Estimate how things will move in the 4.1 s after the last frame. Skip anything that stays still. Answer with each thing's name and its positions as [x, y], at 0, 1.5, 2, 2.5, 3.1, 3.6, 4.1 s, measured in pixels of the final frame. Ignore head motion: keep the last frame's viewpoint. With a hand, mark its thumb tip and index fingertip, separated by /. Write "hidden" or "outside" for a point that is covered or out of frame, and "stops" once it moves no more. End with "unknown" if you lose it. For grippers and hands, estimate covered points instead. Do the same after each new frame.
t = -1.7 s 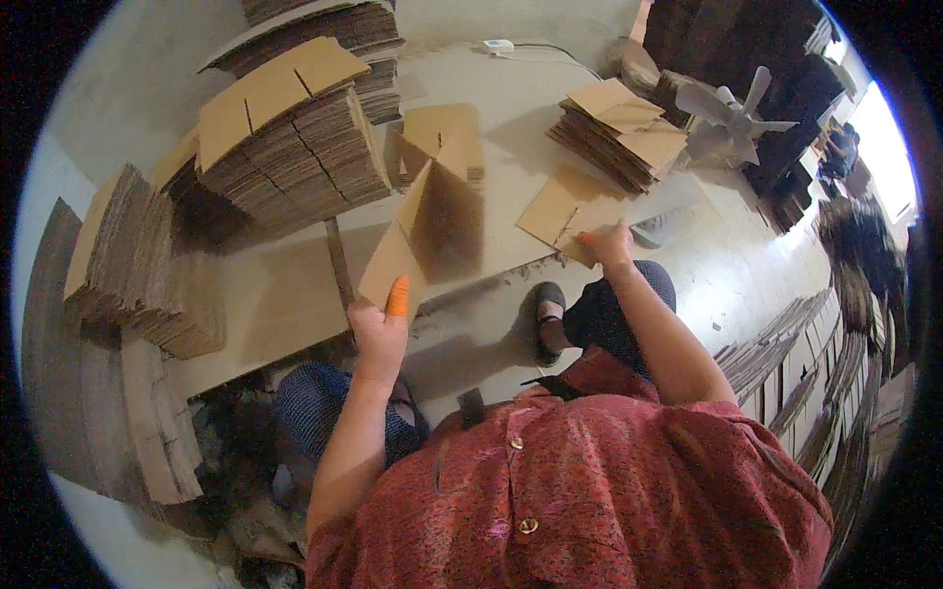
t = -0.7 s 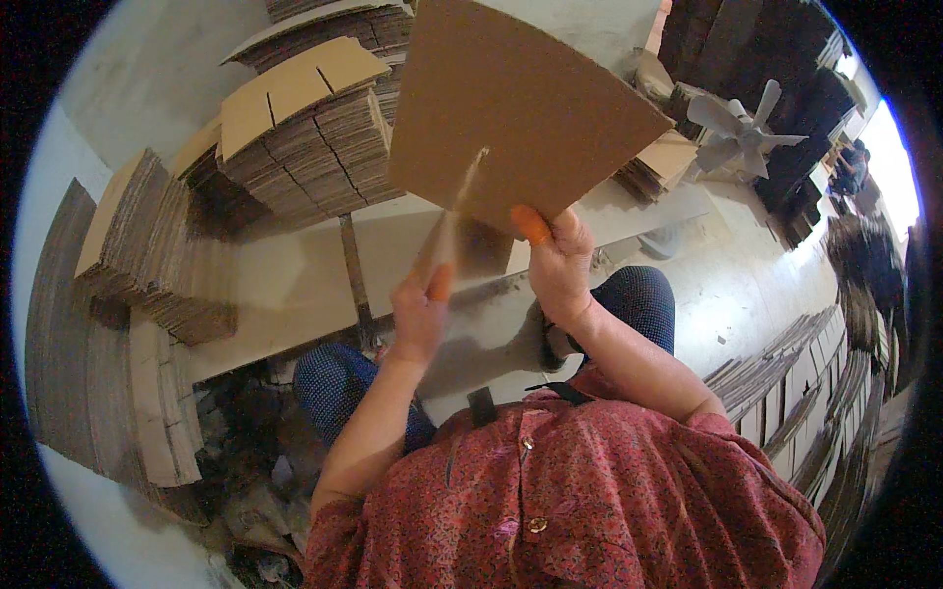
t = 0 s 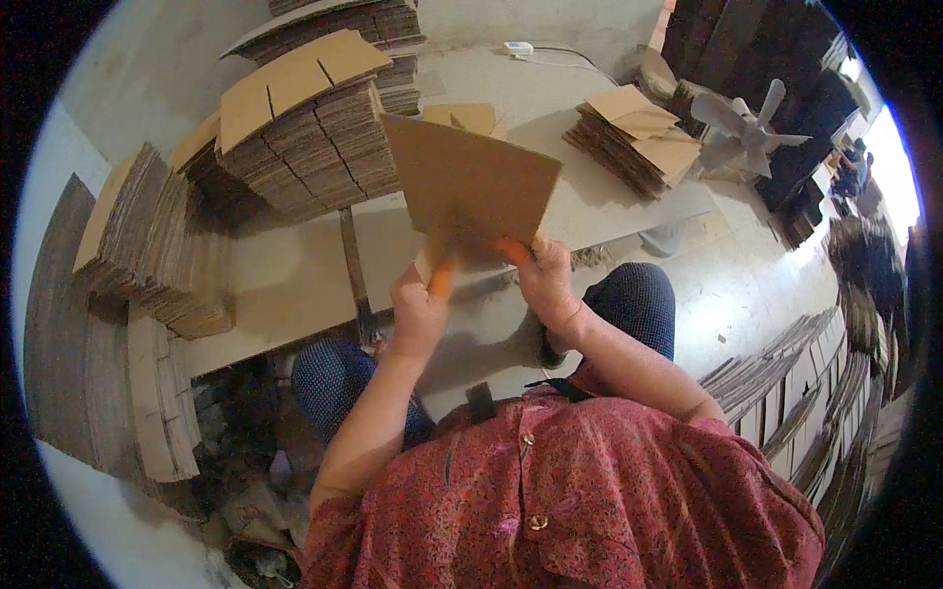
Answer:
cross-shaped cardboard divider: [442, 256] [507, 189] [515, 178] [665, 50] [639, 118] stops
single-slot cardboard sheet: [471, 188] [500, 232] [524, 217] [696, 91] [668, 142] [667, 151] [667, 151]
left hand: [449, 263]/[444, 248] [484, 290]/[472, 221] [529, 293]/[532, 231] [508, 321]/[508, 299] [392, 269]/[386, 241] [297, 135]/[265, 93] [296, 128]/[281, 108]
right hand: [505, 249]/[501, 237] [551, 184]/[547, 176] [523, 231]/[526, 211] [671, 113]/[662, 75] [627, 158]/[631, 134] [496, 177]/[503, 160] [474, 167]/[490, 165]

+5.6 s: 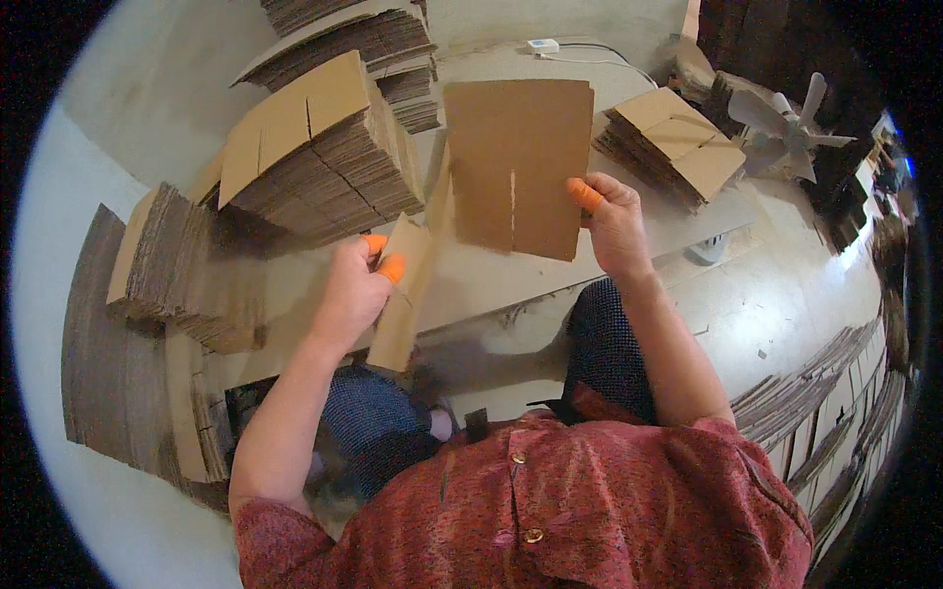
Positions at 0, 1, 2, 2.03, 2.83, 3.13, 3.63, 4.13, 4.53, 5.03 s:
long two-slot cardboard sheet: [413, 265] [388, 268] [407, 310] [405, 310] [404, 271] [419, 241] [399, 253] [375, 258] [433, 297] [430, 244]
single-slot cardboard sheet: [519, 165] [533, 81] [426, 204] [429, 202] [427, 251] [434, 235] [439, 216] [468, 211] [492, 208] [456, 215]
single-slot cardboard sheet: hidden [498, 100] [469, 143] [469, 143] [469, 143] [472, 145] [545, 45] [426, 168] [412, 230] [431, 272]
left hand: [401, 260]/[402, 256] [366, 272]/[371, 264] [399, 269]/[401, 259] [398, 269]/[399, 259] [387, 276]/[388, 261] [397, 275]/[397, 265] [396, 249]/[396, 238] [396, 321]/[408, 294] [445, 319]/[440, 304] [431, 311]/[399, 276]
right hand: [576, 185]/[568, 187] [543, 106]/[540, 98] [471, 238]/[461, 227] [473, 240]/[462, 228] [512, 189]/[522, 167] [475, 146]/[504, 113] [569, 70]/[568, 62] [483, 240]/[480, 218] [484, 271]/[480, 260] [511, 291]/[521, 245]

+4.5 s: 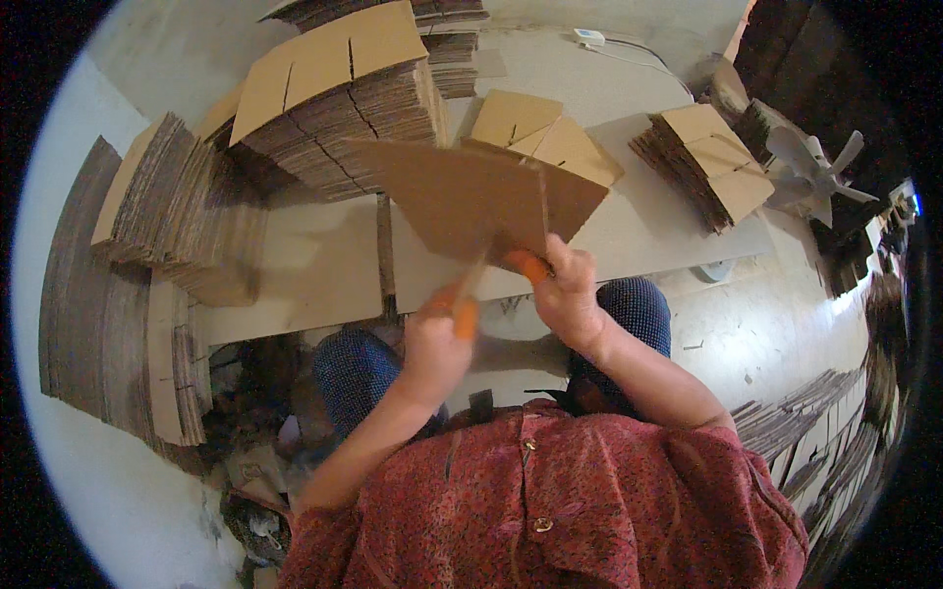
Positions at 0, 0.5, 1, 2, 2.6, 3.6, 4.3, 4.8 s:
long two-slot cardboard sheet: [471, 277] [483, 217] [544, 204] [720, 145] stops
single-slot cardboard sheet: [553, 191] [518, 191] [547, 168] [705, 122] stops
single-slot cardboard sheet: [464, 199] [479, 249] [552, 247] [746, 179] [740, 186] stops
single-slot cardboard sheet: [572, 152] [572, 152] [572, 152] [565, 166] [558, 169] [572, 215] [572, 209] [543, 160]
long two-slot cardboard sheet: [324, 66] [324, 66] [324, 66] [324, 66] [324, 66] [316, 72] [345, 278] [384, 314]
left hand: [468, 300]/[464, 283] [458, 289]/[425, 245] [555, 325]/[537, 242] [532, 212]/[550, 189] [531, 183]/[539, 169] [308, 115]/[310, 92] [358, 262]/[343, 262] [442, 238]/[423, 252]
right hand: [521, 255]/[519, 243] [544, 280]/[563, 235] [561, 245]/[548, 232] [703, 185]/[707, 164] [623, 172]/[601, 183] [593, 234]/[586, 229] [592, 247]/[587, 229] [551, 247]/[560, 216]

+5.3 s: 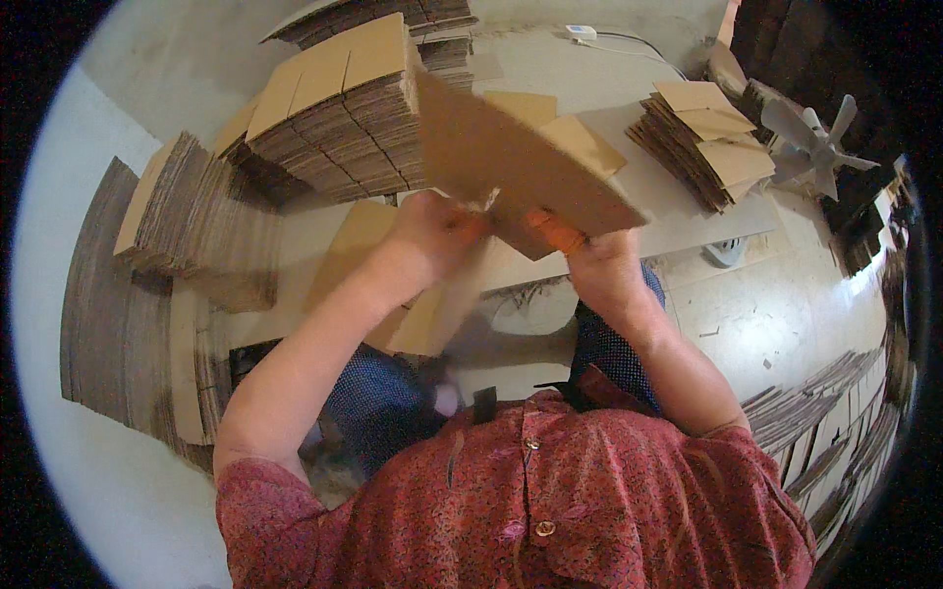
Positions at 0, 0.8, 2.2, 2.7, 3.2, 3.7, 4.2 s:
single-slot cardboard sheet: [516, 169] [511, 200] [515, 211] [500, 220] [519, 189] hidden hidden
single-slot cardboard sheet: [582, 146] [582, 146] [582, 146] [567, 159] [664, 83] [555, 115] [532, 185]
long two-slot cardboard sheet: [446, 294] [458, 300] [469, 234] [451, 235] [467, 231] [490, 237] [505, 256]
left hand: [484, 232]/[473, 240] [502, 221]/[487, 229] [456, 308]/[451, 290] [446, 310]/[441, 307] [460, 287]/[454, 281] [479, 277]/[464, 288] [491, 283]/[481, 284]
right hand: [542, 218]/[535, 202] [542, 240]/[551, 241] [544, 232]/[556, 229] [582, 176]/[616, 145] [723, 125]/[724, 111] [680, 146]/[674, 102] [624, 177]/[609, 142]

